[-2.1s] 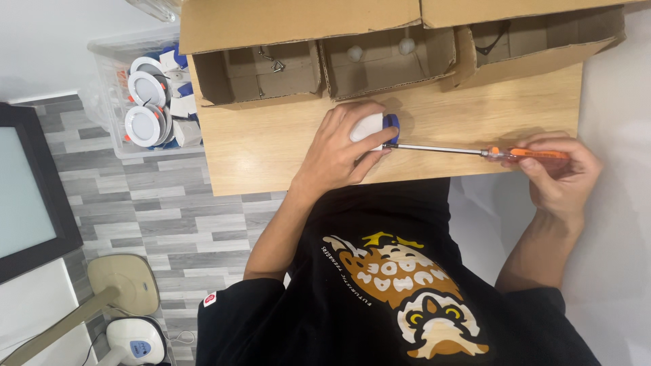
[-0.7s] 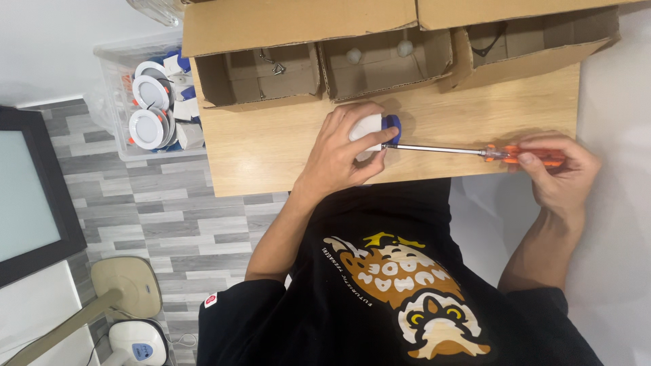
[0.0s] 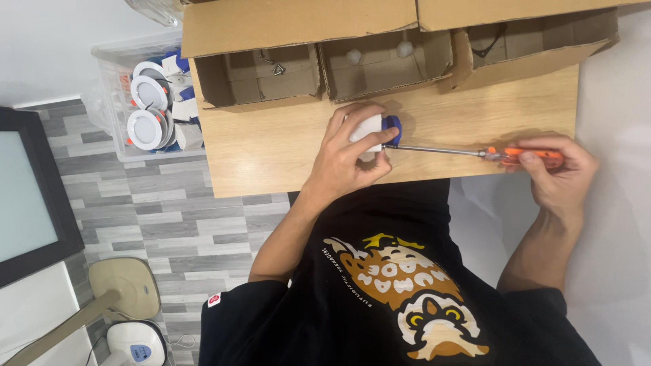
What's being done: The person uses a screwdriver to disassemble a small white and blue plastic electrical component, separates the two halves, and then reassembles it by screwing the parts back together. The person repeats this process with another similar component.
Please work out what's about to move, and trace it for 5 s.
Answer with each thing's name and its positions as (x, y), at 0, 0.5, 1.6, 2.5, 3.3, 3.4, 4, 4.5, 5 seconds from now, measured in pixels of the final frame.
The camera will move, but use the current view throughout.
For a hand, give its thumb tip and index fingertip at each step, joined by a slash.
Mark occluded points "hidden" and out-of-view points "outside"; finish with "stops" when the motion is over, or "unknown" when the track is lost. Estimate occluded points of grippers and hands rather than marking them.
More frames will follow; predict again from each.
orange-handled screwdriver: (479, 154) (479, 151) (488, 153) (491, 153) (489, 152) (489, 151) (495, 145) (491, 150) (485, 152)
small metal screw: (386, 146) (386, 146) (388, 145) (326, 113) hidden hidden hidden hidden hidden
left hand: (379, 146)/(394, 132) (380, 145)/(395, 132) (386, 144)/(394, 133) (324, 116)/(319, 113) (391, 155)/(369, 119) (396, 158)/(373, 110) (392, 156)/(376, 119) (389, 154)/(376, 141) (390, 153)/(389, 138)
right hand: (521, 151)/(521, 143) (542, 141)/(524, 134) (534, 159)/(539, 153) (543, 164)/(550, 158) (529, 167)/(548, 157) (530, 168)/(549, 156) (559, 158)/(563, 144) (556, 156)/(555, 144) (545, 156)/(548, 143)

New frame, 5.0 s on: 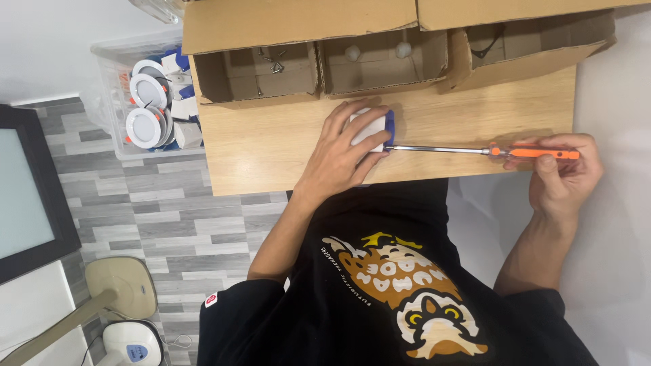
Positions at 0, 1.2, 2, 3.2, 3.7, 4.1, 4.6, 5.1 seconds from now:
right hand: (544, 156)/(546, 143) (505, 167)/(524, 164) (519, 165)/(533, 148) (513, 157)/(511, 150) (526, 145)/(509, 143) (509, 168)/(527, 151) (520, 152)/(515, 149) (529, 145)/(514, 145)

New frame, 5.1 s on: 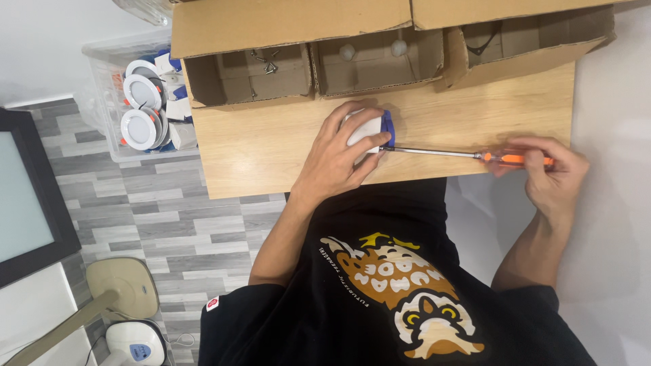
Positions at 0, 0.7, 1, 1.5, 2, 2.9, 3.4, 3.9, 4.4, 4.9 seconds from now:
orange-handled screwdriver: (475, 156) (475, 155) (476, 155) (476, 157) (478, 153) (485, 155) (484, 125) (479, 122) stops
left hand: (384, 149)/(386, 138) (376, 149)/(385, 138) (376, 148)/(385, 139) (376, 148)/(383, 139) (377, 148)/(384, 139) (386, 148)/(383, 147) (296, 84)/(276, 87) (462, 292)/(455, 281) (461, 308)/(448, 305) (457, 303)/(439, 287)
right hand: (527, 143)/(511, 143) (520, 147)/(511, 141) (509, 161)/(521, 150) (506, 164)/(515, 150) (521, 175)/(523, 144) (530, 166)/(538, 157) (525, 133)/(533, 127) (518, 127)/(525, 123) stops

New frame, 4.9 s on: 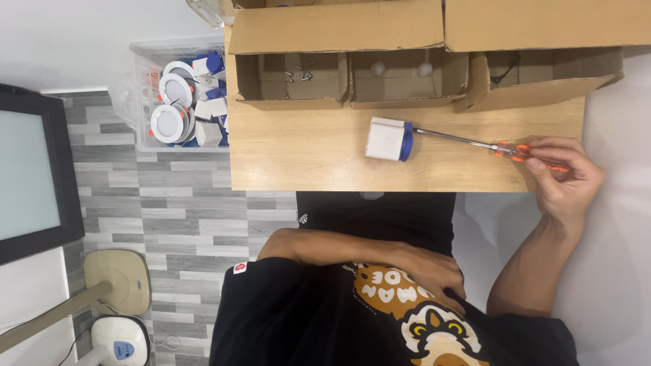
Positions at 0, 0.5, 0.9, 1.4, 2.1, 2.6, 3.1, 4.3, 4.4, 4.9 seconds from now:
orange-handled screwdriver: (492, 146) (489, 146) (490, 145) (489, 146) (483, 140) (487, 138) (487, 138) (485, 142) (487, 146) (466, 174)
white plastic socket base: (384, 139) (384, 139) (384, 139) (384, 139) (390, 146) (395, 151) (390, 153) (406, 151) stops
blue socket with hinged lid: (407, 141) (407, 141) (407, 141) (407, 141) (405, 149) (408, 148) (404, 145) (369, 142) (370, 142) (375, 150)
left hand: (462, 316)/(444, 302) (453, 301)/(418, 294) (442, 279)/(429, 279) (435, 276)/(420, 286) (405, 169)/(419, 121) (421, 171)/(426, 125) (417, 169)/(424, 125) (344, 128)/(380, 118) (351, 130)/(379, 124) (361, 150)/(381, 134)
right hand: (527, 155)/(534, 151) (525, 154)/(534, 152) (526, 155)/(534, 152) (524, 154)/(532, 152) (502, 151)/(511, 146) (454, 166)/(467, 151) (403, 168)/(421, 132) (475, 135)/(462, 134) (496, 142)/(467, 133) (448, 161)/(441, 165)

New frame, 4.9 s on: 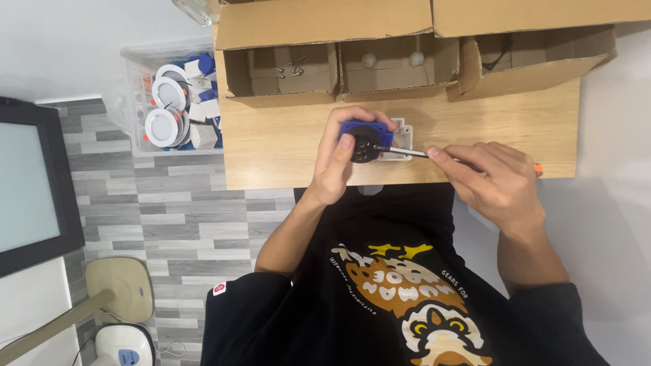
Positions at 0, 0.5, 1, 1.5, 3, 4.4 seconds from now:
orange-handled screwdriver: (459, 160) (469, 158) (448, 163) (450, 164) (436, 180) (430, 204)
blue socket with hinged lid: (366, 140) (367, 145) (366, 143) (343, 138) (344, 142) (365, 155)
left hand: (350, 139)/(371, 123) (363, 137)/(381, 130) (367, 133)/(382, 124) (332, 128)/(351, 120) (342, 130)/(353, 121) (364, 159)/(383, 142)
right hand: (441, 149)/(433, 153) (447, 143)/(435, 155) (433, 159)/(418, 157) (435, 160)/(420, 152) (419, 176)/(401, 167) (409, 191)/(394, 184)

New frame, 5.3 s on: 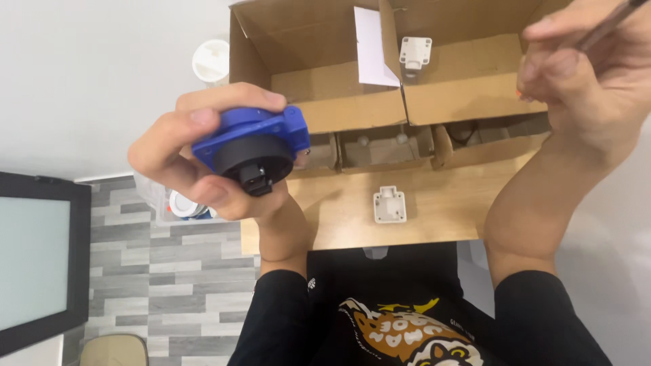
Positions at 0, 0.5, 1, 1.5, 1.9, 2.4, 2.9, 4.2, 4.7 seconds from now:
orange-handled screwdriver: (590, 41) (563, 18) (509, 95) (478, 114) (490, 118) (490, 123) (484, 124) (535, 105) (516, 60)
blue socket with hinged lid: (252, 145) (328, 42) (385, 68) (398, 78) (418, 89) (418, 91) (416, 90) (409, 78) (398, 75)
left hand: (197, 181)/(207, 122) (370, 83)/outside (397, 80)/(382, 25) (408, 89)/(400, 40) (401, 107)/(404, 56) (372, 77)/(419, 21) (373, 80)/(440, 36) (371, 49)/(432, 27) (366, 38)/(427, 33)
right hand: (552, 35)/(543, 21) outside (442, 97)/(462, 42) (401, 131)/(446, 61) (414, 128)/(452, 67) (409, 128)/(450, 81) (405, 128)/(448, 87) (531, 97)/(465, 40) (530, 15)/(479, 30)

